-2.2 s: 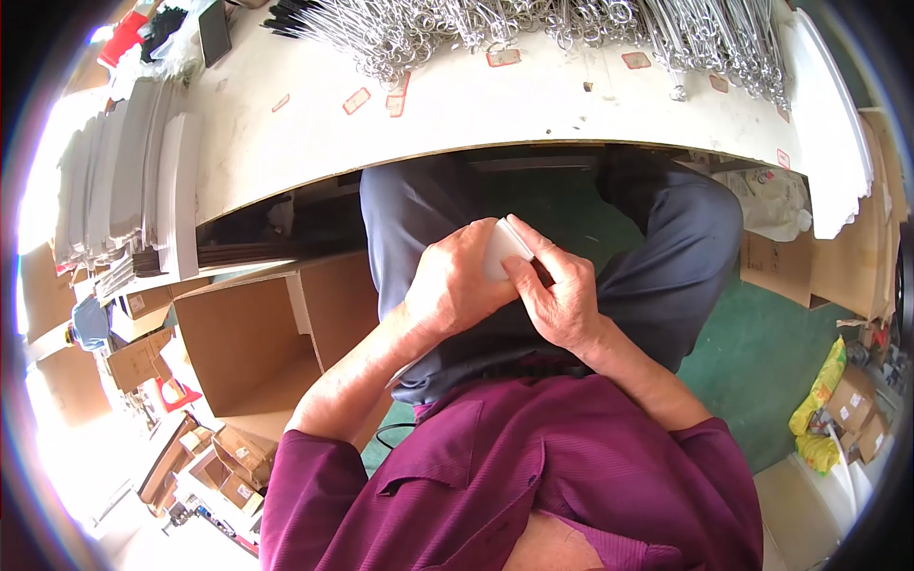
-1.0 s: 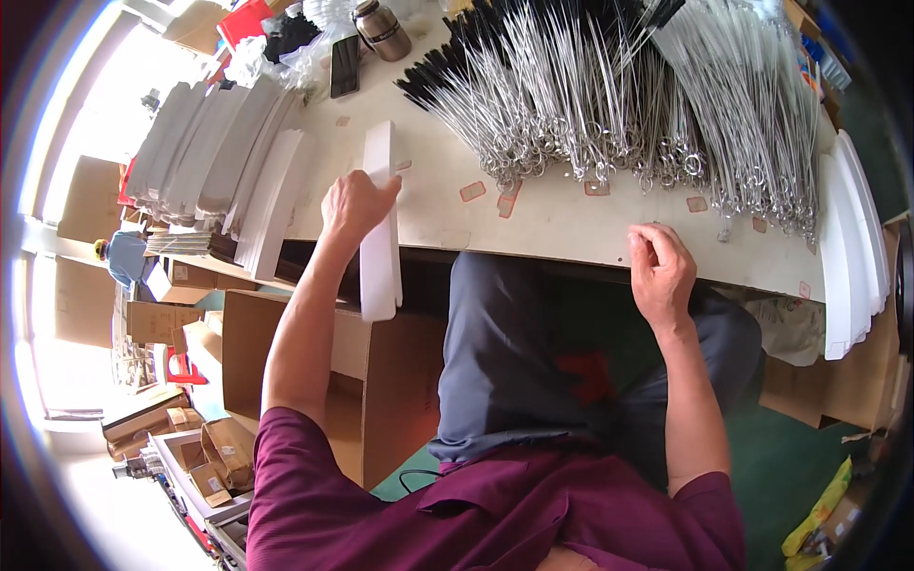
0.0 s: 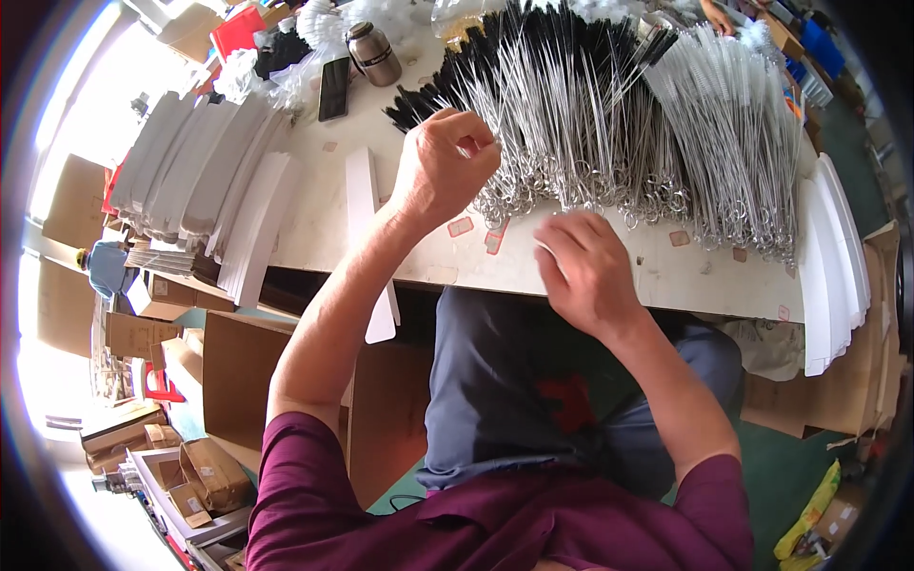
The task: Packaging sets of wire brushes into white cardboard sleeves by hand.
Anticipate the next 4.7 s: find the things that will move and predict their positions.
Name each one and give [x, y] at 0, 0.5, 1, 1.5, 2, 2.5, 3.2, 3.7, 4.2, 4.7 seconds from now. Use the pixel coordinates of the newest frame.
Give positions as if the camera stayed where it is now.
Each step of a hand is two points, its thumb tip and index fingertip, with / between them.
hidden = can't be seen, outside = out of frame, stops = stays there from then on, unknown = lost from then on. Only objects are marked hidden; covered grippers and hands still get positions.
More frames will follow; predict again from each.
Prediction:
set of black-bristled wire brushes: [468, 111] [440, 99] [381, 38] outside [601, 89] [753, 238] [753, 269] [719, 211] [701, 192] [717, 190]
set of white-bristled wire brushes: hidden hidden hidden hidden hidden hidden [684, 183] [710, 193] [754, 218] [718, 190]
left hand: [487, 147]/[483, 148] [464, 154]/[466, 157] [348, 46]/[365, 46] [228, 1]/outside [554, 206]/[542, 206] [631, 349]/[642, 345] [688, 276]/[678, 271] [693, 278]/[695, 277] [725, 310]/[741, 310] outside/[634, 26]
right hand: [547, 250]/[543, 233] [516, 152]/[514, 126] [534, 143]/[513, 111] [521, 145]/[518, 130] [671, 133]/[534, 126] [746, 244]/[713, 225] [744, 278]/[726, 269] [717, 209]/[693, 211] [697, 183]/[677, 184] [708, 188]/[688, 195]

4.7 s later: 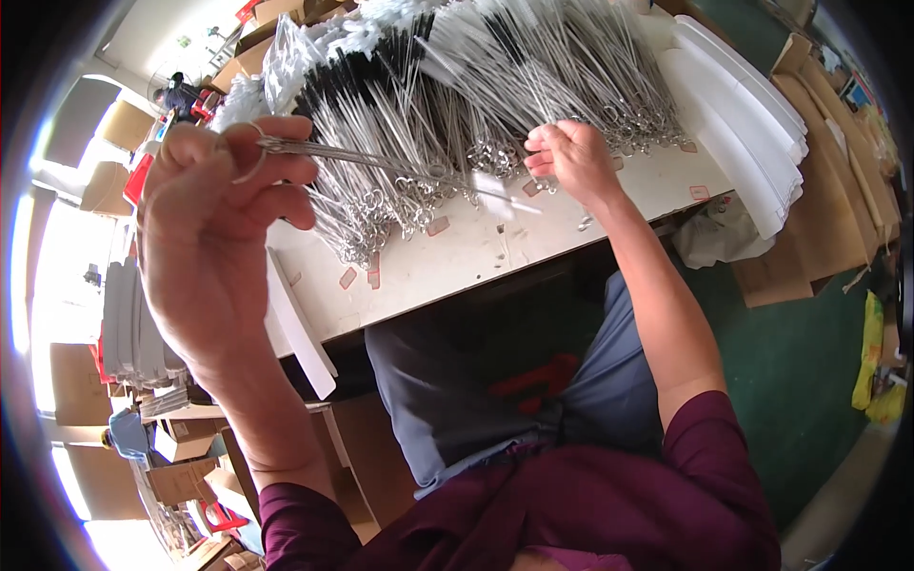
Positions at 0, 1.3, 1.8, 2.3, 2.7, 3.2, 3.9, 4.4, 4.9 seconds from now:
long white cardboard sleeve: [294, 321] [294, 321] [297, 323] [291, 318] [318, 301] [302, 320] [333, 332] [384, 350] [409, 396]
set of black-bristled wire brushes: [550, 121] [468, 278] [468, 292] [443, 340] [431, 363] [444, 360] [446, 344] hidden hidden
set of white-bristled wire brushes: [393, 166] [462, 278] [464, 293] [437, 340] [426, 362] [439, 359] [452, 345] [484, 328] [479, 343]
left hand: [195, 166]/[218, 159] [396, 288]/[390, 273] [307, 317]/[291, 334] [273, 312]/[299, 280] [307, 294]/[333, 275] [288, 301]/[301, 283] [325, 317]/[347, 300] [428, 399]/[413, 382] [442, 391]/[433, 360]
right hand: [537, 126]/[526, 143] [492, 300]/[485, 298] [490, 310]/[484, 313] [470, 355]/[468, 359] [458, 374]/[463, 375] [474, 370]/[479, 376] [446, 350]/[446, 336] [452, 359]/[468, 337] [471, 333]/[475, 300]

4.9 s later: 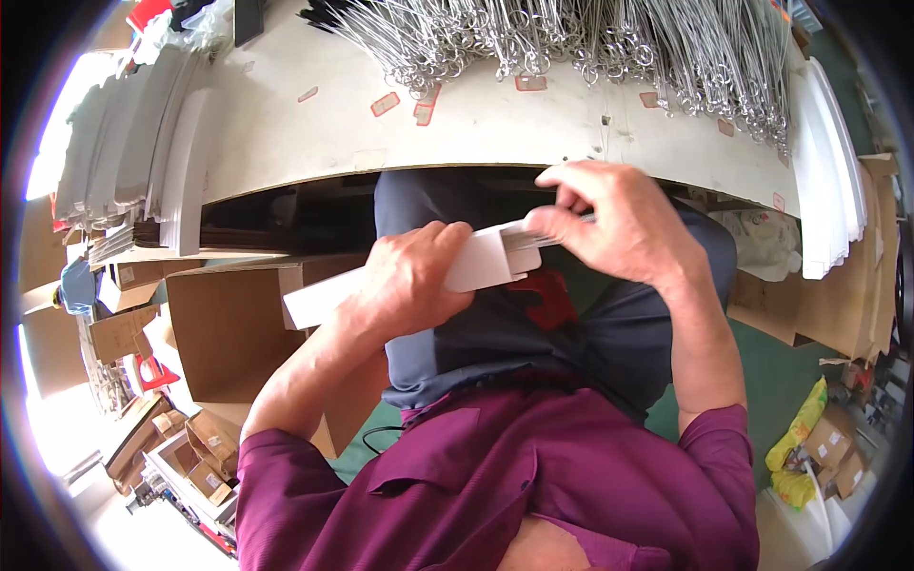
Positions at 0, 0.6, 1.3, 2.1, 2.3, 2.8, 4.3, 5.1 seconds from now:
long white cardboard sleeve: [421, 276] [434, 274] [463, 264] [486, 260] [491, 258] [499, 268] [485, 266] [325, 251]
left hand: [459, 279]/[464, 237] [476, 273]/[469, 230] [492, 280]/[475, 234] [506, 284]/[490, 222] [512, 285]/[503, 215] [503, 290]/[512, 234] [506, 283]/[494, 234] [364, 249]/[357, 235]
right hand: [539, 222]/[552, 185] [557, 199]/[549, 203] [534, 229]/[530, 206] [518, 267]/[508, 243] [541, 255]/[518, 233] [529, 251]/[527, 225] [509, 258]/[508, 232] [534, 181]/[529, 158]

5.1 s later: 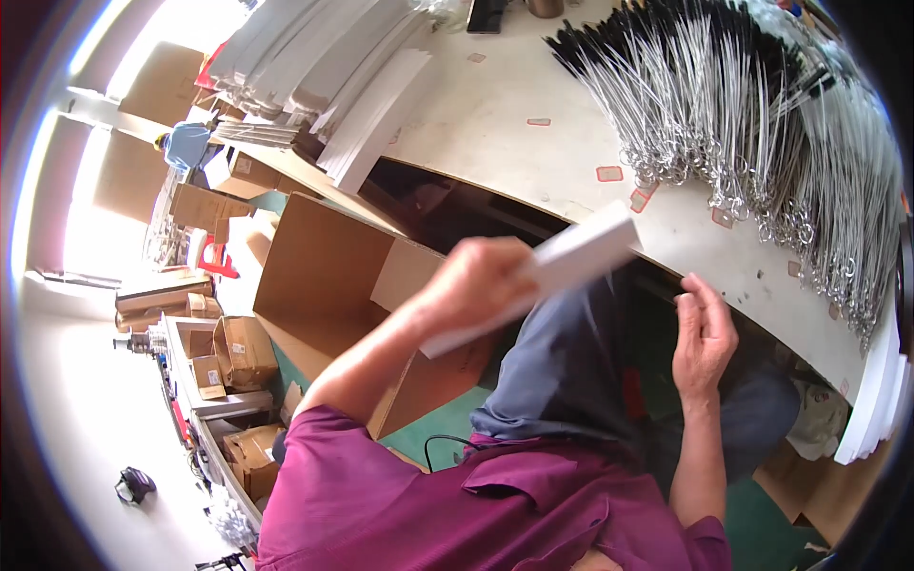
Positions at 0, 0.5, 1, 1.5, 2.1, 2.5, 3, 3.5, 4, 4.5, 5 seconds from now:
long white cardboard sleeve: [536, 278] [386, 110] [433, 124] stops
long white cardboard sleeve: hidden hidden hidden [885, 368] [885, 371] [890, 377] [708, 292] [676, 257] [664, 267] stops
left hand: [531, 284]/[528, 268] [402, 118]/[393, 111] [539, 157]/[539, 141] unknown
right hand: [689, 297]/[692, 276] [708, 276]/[708, 271] [777, 319]/[782, 314] [846, 421]/[868, 417] [844, 420]/[866, 415] unknown

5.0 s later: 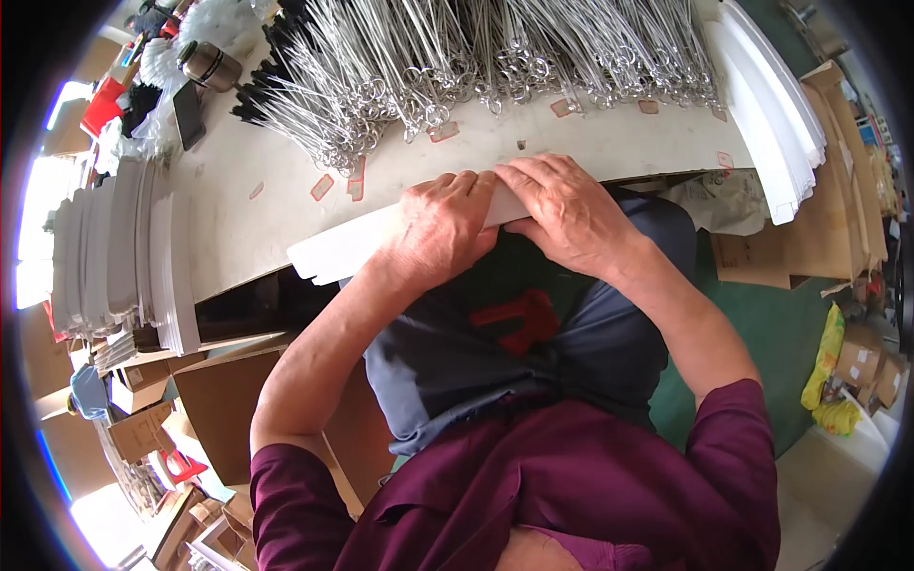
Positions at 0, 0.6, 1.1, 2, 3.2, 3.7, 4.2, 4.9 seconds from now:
long white cardboard sleeve: [428, 223] [432, 207] [436, 187] [457, 205] [448, 311] [469, 306] [471, 309] [469, 314]
left hand: [482, 231]/[488, 175] [462, 227]/[450, 168] [440, 213]/[415, 164] [387, 254]/[357, 206] [467, 320]/[451, 267] [487, 320]/[474, 270] [487, 316]/[474, 278] [485, 318]/[466, 284]
right hand: [516, 225]/[504, 170] [507, 207]/[493, 159] [511, 189]/[489, 150] [550, 199]/[538, 151] [493, 295]/[498, 258] [492, 304]/[490, 302] [489, 299]/[488, 278] [486, 285]/[487, 290]

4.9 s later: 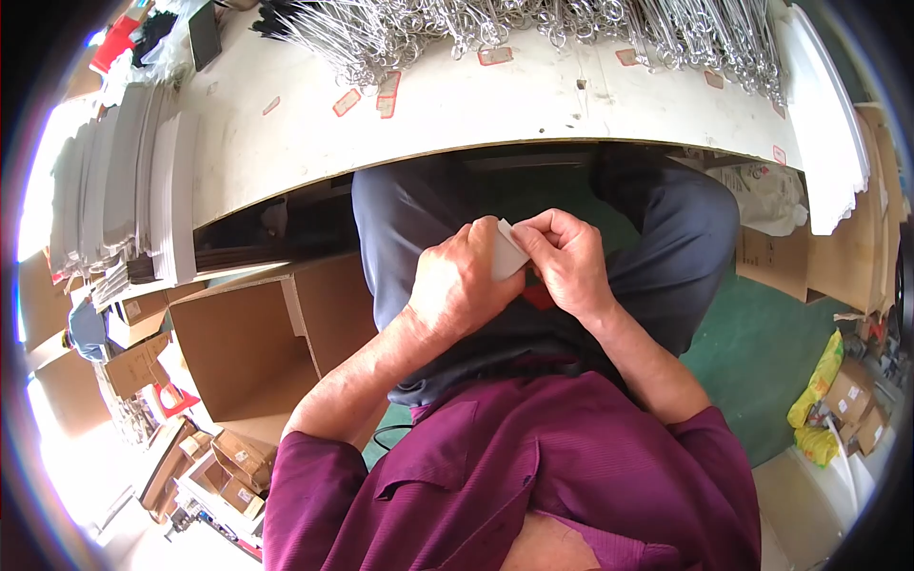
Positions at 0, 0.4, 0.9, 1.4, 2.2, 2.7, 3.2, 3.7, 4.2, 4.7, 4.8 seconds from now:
long white cardboard sleeve: [498, 258] [495, 259] [492, 259] [489, 253] [457, 263] [409, 277] [228, 172] [214, 126] stops
left hand: [510, 265]/[494, 225] [507, 262]/[497, 221] [506, 267]/[500, 220] [506, 264]/[493, 213] [504, 257]/[504, 218] [485, 263]/[463, 224] [296, 170]/[293, 116] [362, 64]/[365, 29] [395, 28]/[396, 21] outside outside
right hand: [518, 229]/[518, 235] [509, 239]/[515, 239] [518, 225]/[520, 239] [501, 257]/[509, 219] [504, 252]/[498, 229] [526, 214]/[514, 187] [558, 140]/[555, 129] [554, 118]/[554, 117] [554, 121]/[557, 122] [415, 48]/[406, 9] [374, 26]/outside

